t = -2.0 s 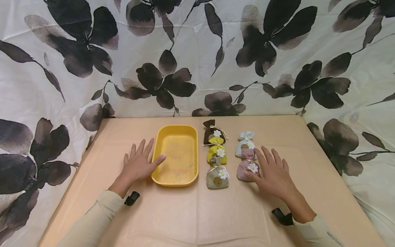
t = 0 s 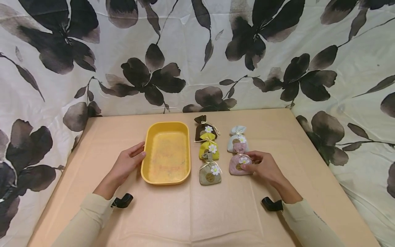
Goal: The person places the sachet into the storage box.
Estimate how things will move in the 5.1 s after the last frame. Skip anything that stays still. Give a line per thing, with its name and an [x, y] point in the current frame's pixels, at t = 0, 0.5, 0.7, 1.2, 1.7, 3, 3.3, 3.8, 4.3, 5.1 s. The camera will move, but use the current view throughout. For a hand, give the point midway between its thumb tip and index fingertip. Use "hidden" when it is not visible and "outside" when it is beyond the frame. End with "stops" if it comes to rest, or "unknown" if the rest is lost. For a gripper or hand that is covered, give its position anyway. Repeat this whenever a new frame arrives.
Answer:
pink sachet: [240, 162] [236, 159] [230, 153] [206, 141] [183, 135] [158, 133] [159, 136] stops
right hand: [248, 162] [244, 159] [237, 153] [213, 141] [189, 134] [164, 132] [165, 135] [181, 127] [216, 141] [218, 170]

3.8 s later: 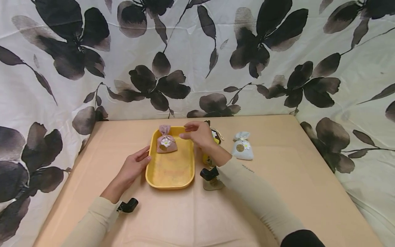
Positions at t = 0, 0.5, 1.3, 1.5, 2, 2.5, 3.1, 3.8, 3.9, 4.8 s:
grey-beige sachet: [212, 183] [212, 183] [212, 183] [215, 178] [214, 178] [215, 175] [204, 156] [181, 139] stops
right hand: [186, 131] [220, 146] [222, 174] [222, 175] [221, 176] [222, 173] [212, 154] [189, 137] stops

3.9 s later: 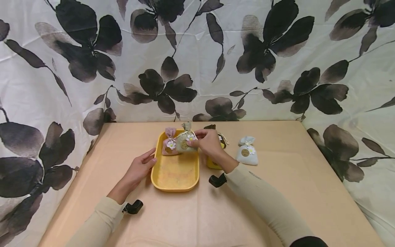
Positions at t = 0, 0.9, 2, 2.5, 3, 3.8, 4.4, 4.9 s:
grey-beige sachet: [186, 140] [187, 140] [194, 146] stops
yellow sachet: [213, 163] [213, 163] [213, 163] [225, 158] [224, 157] [218, 153] [205, 147] [186, 147]
right hand: [194, 139] [193, 138] [228, 155] [225, 156] [226, 156] [224, 151] [211, 145] [193, 146]

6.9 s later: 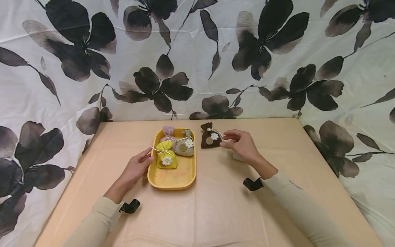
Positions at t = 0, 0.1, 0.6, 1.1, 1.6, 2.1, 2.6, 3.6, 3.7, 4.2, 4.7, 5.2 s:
light blue sachet: [238, 156] [238, 156] [238, 156] [245, 149] [244, 150] [243, 145] [234, 142] [187, 142] [184, 143] [179, 146] [177, 147] [173, 156]
right hand: [227, 139] [233, 139] [252, 143] [251, 148] [251, 148] [249, 145] [240, 142] [197, 143] [193, 144] [188, 147] [189, 148] [215, 135]

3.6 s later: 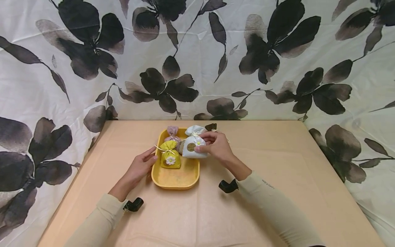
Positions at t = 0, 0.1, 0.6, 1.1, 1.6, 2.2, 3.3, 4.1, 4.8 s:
light blue sachet: [194, 144] [191, 145] [185, 148] [183, 149] [180, 157] stops
dark brown sachet: [212, 128] [212, 128] [212, 128] [212, 128] [212, 128] [212, 128] [211, 140] [200, 139] [161, 155]
right hand: [201, 144] [198, 145] [193, 148] [193, 148] [219, 137] [228, 133] [221, 138] [216, 135] [191, 146]

